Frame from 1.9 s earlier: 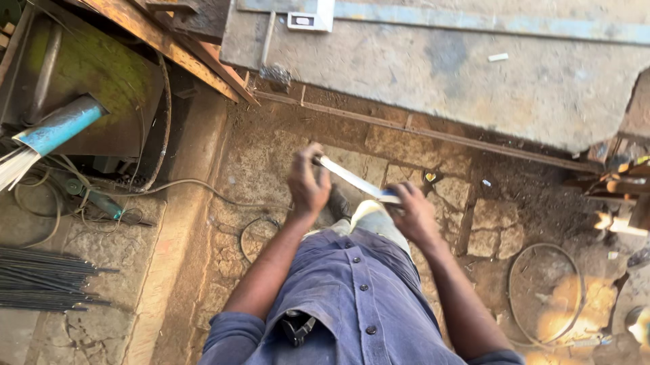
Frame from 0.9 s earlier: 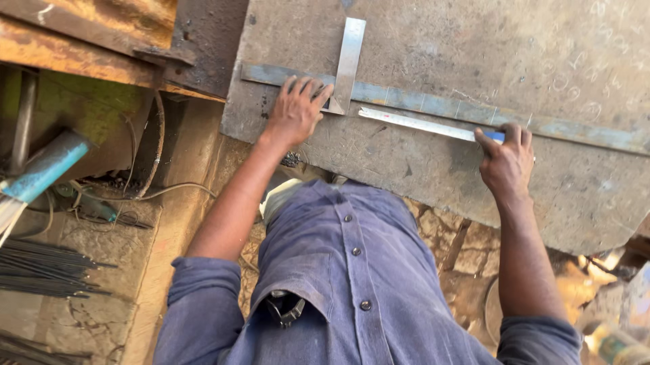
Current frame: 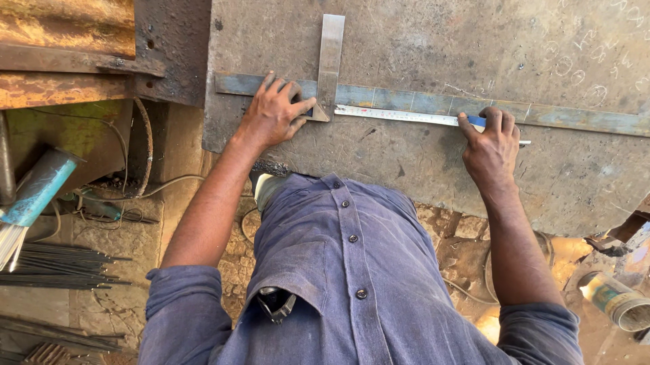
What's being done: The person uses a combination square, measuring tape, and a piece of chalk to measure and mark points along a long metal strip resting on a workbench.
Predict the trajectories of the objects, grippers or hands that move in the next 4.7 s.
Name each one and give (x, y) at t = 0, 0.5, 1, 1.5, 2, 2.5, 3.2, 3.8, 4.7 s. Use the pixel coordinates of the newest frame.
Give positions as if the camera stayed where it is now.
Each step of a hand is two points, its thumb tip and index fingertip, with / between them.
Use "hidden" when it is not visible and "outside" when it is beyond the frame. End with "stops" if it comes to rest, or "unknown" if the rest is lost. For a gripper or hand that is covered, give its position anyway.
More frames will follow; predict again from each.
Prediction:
white and blue tape measure: (477, 122) (477, 121) (476, 120) (472, 117) (471, 116) (473, 137) (494, 144) stops
steel try square: (327, 85) (327, 83) (326, 84) (325, 83) (325, 84) (323, 76) (342, 77) (342, 52) (359, 53)
white chalk stick: (524, 142) (524, 142) (524, 142) (524, 142) (524, 142) (524, 142) (533, 131) (533, 108) (377, 84)
left hand: (304, 122)/(313, 102) (303, 121)/(312, 104) (299, 123)/(310, 104) (299, 122)/(311, 104) (299, 121)/(310, 104) (301, 115)/(310, 96) (313, 112)/(322, 91) (312, 90)/(323, 67) (327, 88)/(340, 63)
right hand: (477, 137)/(462, 119) (477, 135)/(461, 117) (476, 135)/(460, 117) (474, 134)/(458, 116) (472, 134)/(457, 115) (474, 153)/(455, 129) (533, 126)/(545, 130) (523, 107)/(537, 94) (376, 98)/(377, 84)

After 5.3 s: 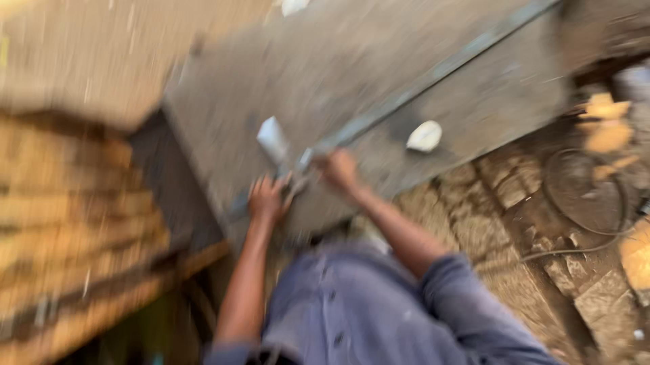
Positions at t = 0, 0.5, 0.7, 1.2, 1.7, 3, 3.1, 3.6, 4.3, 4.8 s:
white and blue tape measure: (425, 137) (425, 137) (425, 137) (425, 137) (425, 137) (425, 137) (425, 137) (425, 137) (410, 143) (330, 162)
steel try square: (279, 157) (300, 165) (303, 166) (304, 163) (303, 162) (297, 176) (277, 171) (288, 146) stops
white chalk stick: (307, 157) (311, 161) (313, 161) (315, 157) hidden (368, 176) stops
long blue-grey metal strip: (437, 73) (437, 73) (437, 73) (437, 73) (437, 73) (419, 107) (422, 106) (423, 97) stops
left hand: (292, 197)/(289, 175) (303, 195)/(301, 180) (303, 195)/(304, 181) (305, 193)/(306, 179) (305, 193)/(304, 179) (309, 206)/(298, 196) (293, 202)/(281, 192) (290, 180)/(283, 164) (317, 179)/(308, 162) (318, 167)/(312, 158)
right hand: (316, 166)/(312, 159) (312, 162)/(311, 160) (315, 162)/(315, 160) (316, 157)/(315, 157) (337, 179)/(333, 183) (374, 138)/(365, 129) (372, 139)/(364, 129) (379, 125)/(373, 101) (415, 134)/(406, 134) (335, 175)/(327, 158)

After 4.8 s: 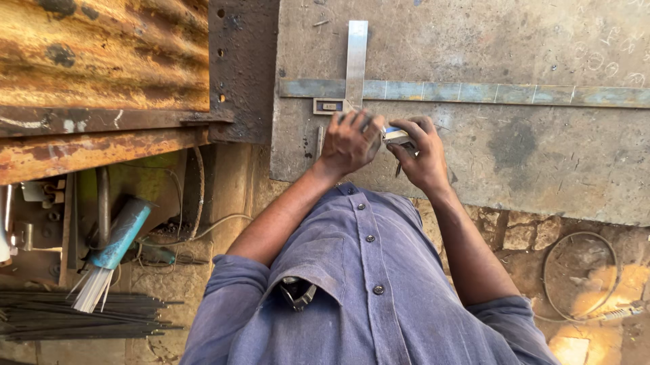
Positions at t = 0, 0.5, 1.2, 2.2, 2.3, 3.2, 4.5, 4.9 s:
white and blue tape measure: (397, 134) (484, 116) (477, 104) (463, 99) (462, 98) (384, 88) (379, 83) (383, 88)
steel try square: (354, 81) (349, 80) (343, 79) (332, 78) (332, 77) (329, 78) (322, 72) (333, 74)
left hand: (377, 129)/(379, 117) (336, 123)/(335, 96) (324, 117)/(334, 97) (310, 117)/(321, 96) (311, 117)/(322, 97) (308, 118)/(319, 71) (301, 116)/(315, 78) (306, 107)/(323, 73)
right hand: (390, 147)/(394, 125) (469, 119)/(466, 114) (474, 114)/(462, 106) (466, 114)/(452, 101) (466, 115)/(452, 102) (392, 105)/(375, 89) stops

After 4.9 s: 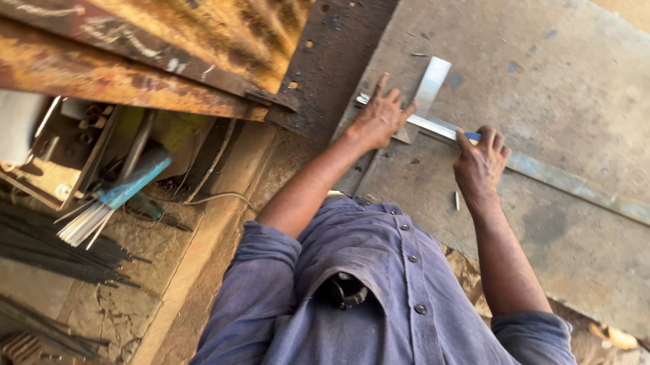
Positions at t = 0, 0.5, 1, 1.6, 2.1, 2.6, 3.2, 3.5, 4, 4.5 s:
white and blue tape measure: (472, 137) (469, 137) (467, 138) (533, 172) (531, 177) (533, 175) (533, 176) (555, 212) (525, 233) (491, 224)
left hand: (384, 126)/(413, 101) (381, 133)/(409, 98) (379, 130)/(407, 98) (384, 139)/(407, 98) (389, 136)/(395, 115) (388, 136)/(394, 114) (387, 136)/(394, 115) (388, 136)/(394, 115) (384, 137)/(393, 115) (377, 132)/(382, 111)
right hand: (466, 150)/(457, 131) (469, 153)/(459, 132) (468, 154)/(460, 133) (527, 178)/(518, 169) (531, 187)/(520, 176) (532, 188)/(524, 173) (531, 184)/(523, 174) (539, 218)/(544, 197) (517, 235)/(531, 212) (490, 223)/(498, 208)

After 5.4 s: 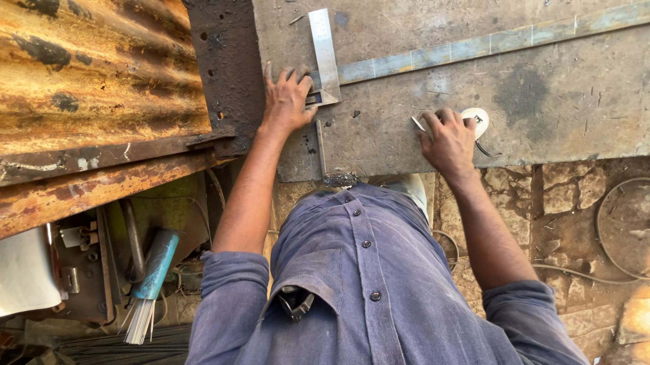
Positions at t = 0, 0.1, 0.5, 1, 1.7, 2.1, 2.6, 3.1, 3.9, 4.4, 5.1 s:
steel try square: (327, 69) (329, 68) (311, 65) (300, 67) (303, 65) (291, 58) (321, 64) stops
white chalk stick: (417, 124) (419, 125) (399, 120) (344, 93) (321, 86) (419, 65) (549, 37) (559, 22) (514, 26) (474, 55) (461, 44)
left hand: (315, 108)/(308, 86) (316, 108)/(309, 85) (301, 104)/(293, 80) (289, 107)/(280, 82) (291, 106)/(281, 82) (286, 100)/(276, 79) (386, 107)/(368, 60) (418, 92)/(389, 55) (414, 94)/(385, 58) (416, 94)/(387, 58) (431, 87)/(408, 49)
right hand: (420, 132)/(425, 114) (417, 135)/(424, 118) (402, 126)/(407, 119) (351, 95)/(349, 86) (331, 98)/(325, 89) (402, 88)/(409, 69) (494, 85)/(538, 34) (503, 80)/(541, 30) (471, 82)/(498, 34) (437, 100)/(456, 48) (424, 100)/(447, 48)

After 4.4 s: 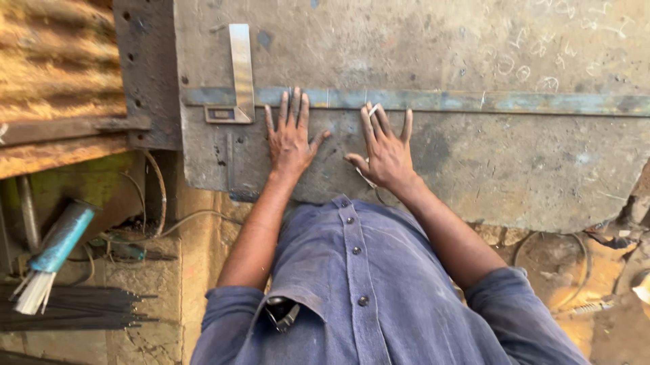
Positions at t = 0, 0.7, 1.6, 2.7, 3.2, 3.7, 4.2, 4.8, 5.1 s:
white and blue tape measure: (367, 176) (367, 176) (367, 176) (367, 176) (353, 171) (352, 173) (380, 173) (598, 156) (593, 141)
steel try square: (243, 87) (243, 87) (243, 87) (243, 87) (243, 87) (243, 87) (243, 87) (277, 84) (409, 94)
white chalk stick: (374, 109) (364, 95) (356, 95) (398, 144) (407, 157) stops
left hand: (329, 132)/(302, 93) (343, 128)/(322, 87) (300, 128)/(279, 96) (227, 145)/(209, 129) (324, 183)/(330, 161) (308, 155)/(299, 146) (225, 128)/(212, 115) (271, 126)/(268, 105) (383, 130)/(390, 110)
right hand: (342, 145)/(365, 96) (333, 141)/(357, 93) (327, 138)/(352, 90) (383, 157)/(388, 141) (343, 191)/(350, 159) (341, 183)/(349, 163) (370, 178)/(364, 167) (584, 170)/(578, 154) (589, 155)/(578, 142)

